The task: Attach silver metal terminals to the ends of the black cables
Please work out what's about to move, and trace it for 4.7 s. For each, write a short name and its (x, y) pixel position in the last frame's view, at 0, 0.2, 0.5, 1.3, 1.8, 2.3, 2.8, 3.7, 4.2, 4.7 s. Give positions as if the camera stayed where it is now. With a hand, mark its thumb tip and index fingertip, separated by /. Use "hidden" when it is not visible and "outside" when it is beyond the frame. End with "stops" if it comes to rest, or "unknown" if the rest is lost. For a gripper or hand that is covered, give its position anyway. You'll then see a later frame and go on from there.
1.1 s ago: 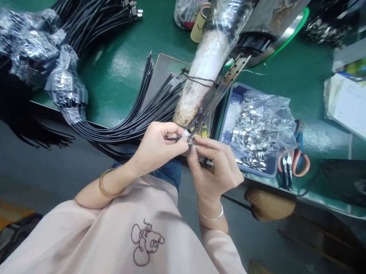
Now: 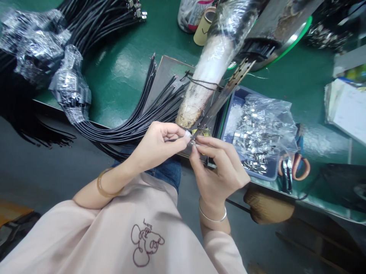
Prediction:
black cable: (173, 139) (172, 140) (173, 147) (168, 153) (170, 149) (172, 149) (173, 144) (173, 142) (172, 146) (166, 154)
silver metal terminal: (193, 141) (190, 141) (194, 147) (190, 148) (192, 145) (192, 143) (193, 144) (192, 141) (192, 144) (183, 158)
left hand: (192, 140)/(189, 147) (191, 143)/(187, 150) (189, 151)/(188, 156) (189, 155)/(185, 162) (187, 149)/(186, 154) (190, 147)/(185, 150) (190, 147)/(186, 154) (190, 141)/(190, 148) (189, 145)/(188, 151) (184, 156)/(173, 169)
right hand: (194, 145)/(193, 150) (193, 148)/(192, 157) (196, 148)/(197, 150) (192, 151)/(194, 155) (192, 149)/(193, 153) (193, 147)/(194, 151) (193, 147)/(193, 154) (191, 145)/(193, 153) (193, 148)/(194, 150) (199, 158)/(200, 159)

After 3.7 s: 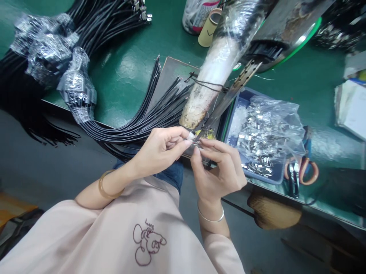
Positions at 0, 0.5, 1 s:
black cable: (176, 142) (176, 146) (169, 154)
silver metal terminal: (196, 142) (195, 145) (186, 159)
left hand: (194, 142)/(193, 149) (192, 146)/(192, 152) (188, 156)/(176, 170)
right hand: (195, 146)/(197, 153) (196, 148)/(198, 151) (202, 159)/(203, 160)

